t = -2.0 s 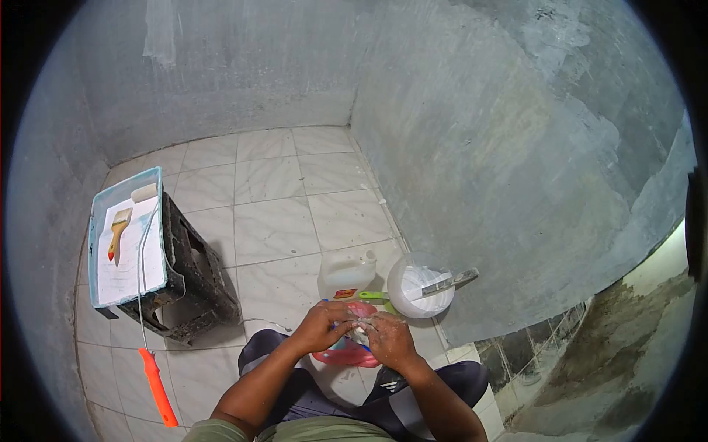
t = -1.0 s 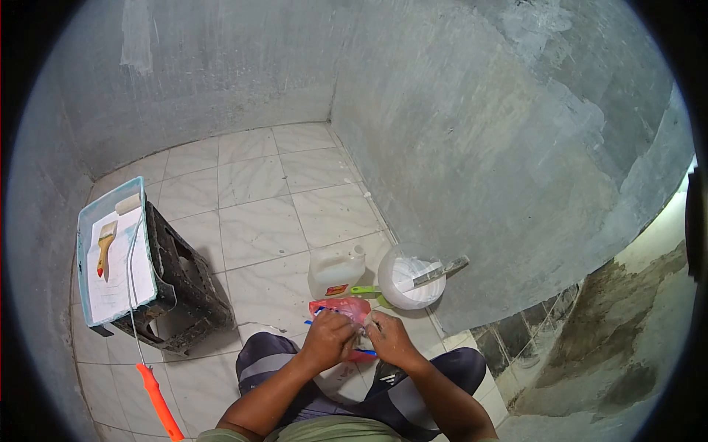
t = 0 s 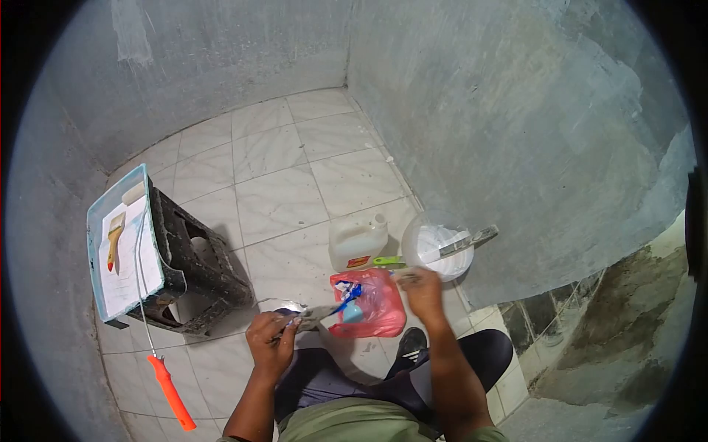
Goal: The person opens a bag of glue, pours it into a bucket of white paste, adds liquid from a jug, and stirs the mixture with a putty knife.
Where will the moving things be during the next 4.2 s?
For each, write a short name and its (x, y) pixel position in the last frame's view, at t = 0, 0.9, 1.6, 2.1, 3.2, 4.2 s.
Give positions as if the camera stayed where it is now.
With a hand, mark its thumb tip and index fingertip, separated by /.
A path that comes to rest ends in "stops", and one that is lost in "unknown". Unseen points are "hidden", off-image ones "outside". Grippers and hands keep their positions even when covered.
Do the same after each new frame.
blue and white glue packet: (310, 318) (359, 303) (430, 237) (428, 239) (431, 240) (431, 245)
left hand: (296, 323)/(295, 318) (369, 269)/(367, 268) (442, 254)/(425, 216) (442, 252)/(427, 227) (437, 244)/(424, 232) (429, 247)/(421, 238)
right hand: (399, 278)/(398, 275) (362, 339)/(335, 308) (416, 245)/(407, 241) (409, 236)/(401, 232) (421, 237)/(417, 234) (410, 251)/(410, 239)

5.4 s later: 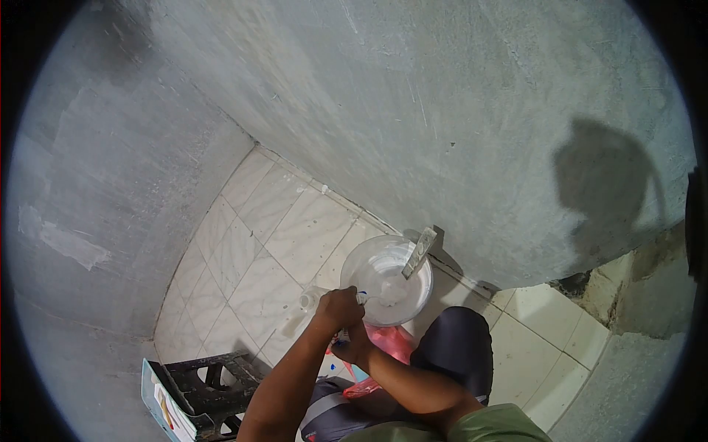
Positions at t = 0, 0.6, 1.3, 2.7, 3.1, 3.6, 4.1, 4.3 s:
blue and white glue packet: (356, 305) hidden hidden (453, 332) (349, 399) (386, 399) (484, 403) (558, 380)
red plastic bag: (382, 349) (382, 349) (382, 349) (369, 353) (374, 351) (372, 352) (441, 370) (503, 365)
left hand: (358, 307)/(351, 297) (357, 322)/(354, 316) (351, 335)/(348, 328) (339, 364)/(331, 351) (329, 356)/(315, 342) (334, 360)/(334, 354) (402, 369)/(403, 367) (438, 355)/(438, 342)
right hand: (327, 331)/(321, 322) (319, 349)/(322, 332) (326, 355)/(327, 345) (454, 347)/(456, 343) (356, 405)/(350, 391) (402, 399)/(396, 393) (498, 417)/(485, 401) (561, 398)/(554, 380)

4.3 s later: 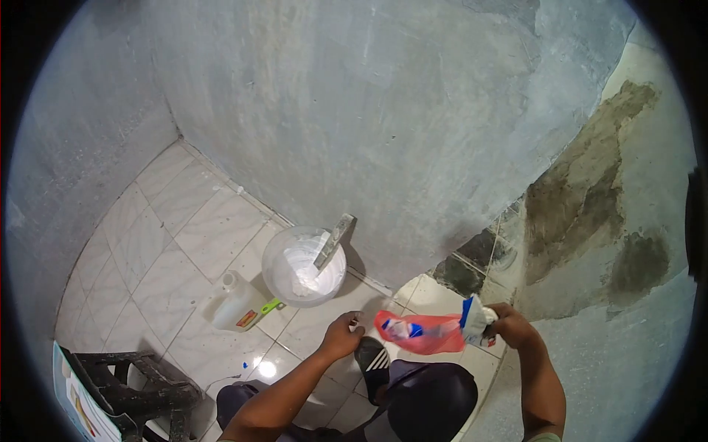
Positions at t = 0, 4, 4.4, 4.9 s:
red plastic bag: (420, 333) (443, 256) stops

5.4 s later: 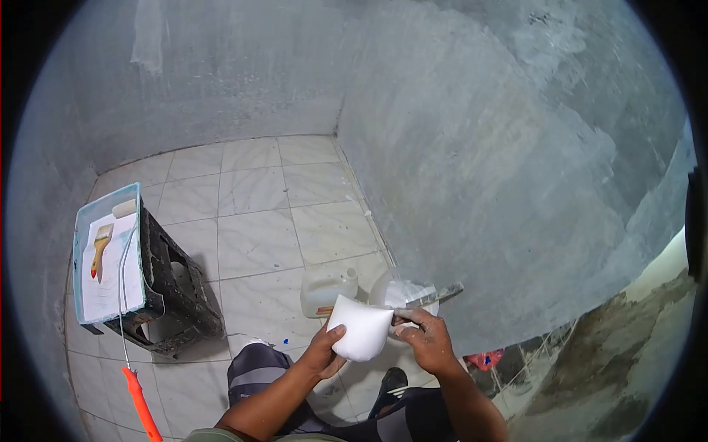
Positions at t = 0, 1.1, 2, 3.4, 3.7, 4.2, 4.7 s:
clear bag of white glue: (360, 328) (361, 339) (346, 369) (350, 377) (355, 363) (370, 355) (376, 357)
left hand: (342, 327)/(356, 311) (344, 345)/(322, 318) (349, 367)/(355, 359) (352, 374)/(355, 371) (346, 365)/(350, 364) (358, 352)/(358, 350) (366, 352)/(368, 350)
right hand: (397, 333)/(391, 312) (380, 343)/(379, 338) (358, 366)/(352, 358) (540, 278)/(542, 277) (496, 369)/(501, 370) (547, 340)/(550, 342) (566, 350)/(565, 347)

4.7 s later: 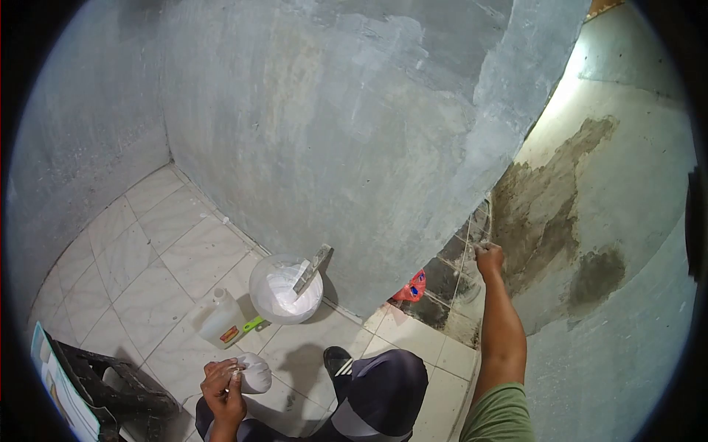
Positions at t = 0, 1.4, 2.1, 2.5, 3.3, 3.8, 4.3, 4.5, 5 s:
clear bag of white glue: (252, 373) (246, 305) (262, 293) (269, 290) (266, 289) (267, 287) stops
left hand: (239, 374)/(242, 371) (272, 290)/(246, 284) (280, 288)/(252, 283) (279, 304)/(257, 280) (275, 302)/(254, 277) (279, 301)/(253, 276) (281, 291)/(252, 275) stops
right hand: (481, 252)/(479, 249) (251, 306)/(244, 295) (244, 299)/(242, 293) (250, 292)/(247, 292) (246, 294)/(247, 296) stops

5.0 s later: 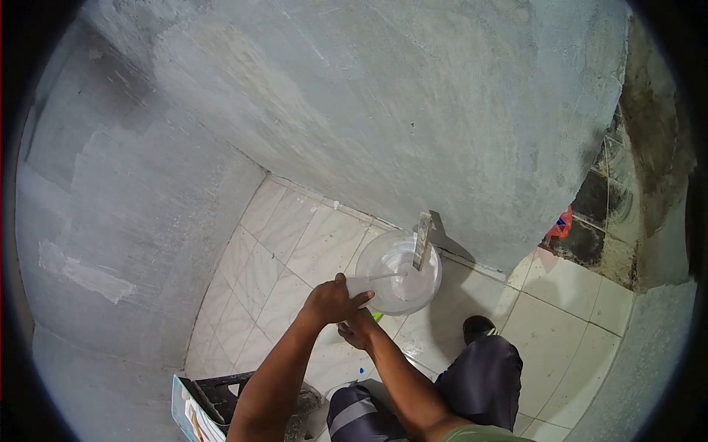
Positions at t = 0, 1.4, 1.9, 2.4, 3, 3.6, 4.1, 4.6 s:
clear bag of white glue: (356, 288) (365, 288) (361, 289) (362, 291) (364, 291) (364, 289) (372, 295) (378, 275)
left hand: (373, 296)/(339, 285) (370, 294)/(359, 287) (366, 293)/(349, 293) (363, 294)/(352, 298) (365, 294)/(351, 301) (365, 297)/(354, 297) (372, 280)/(372, 279) (363, 274)/(362, 271)
right hand: (336, 304)/(341, 311) (340, 301)/(344, 304) (337, 308)/(342, 310) (340, 321)/(340, 316) (341, 315)/(342, 310) (345, 310)/(351, 310) (364, 304)/(362, 306) (382, 272)/(396, 264)

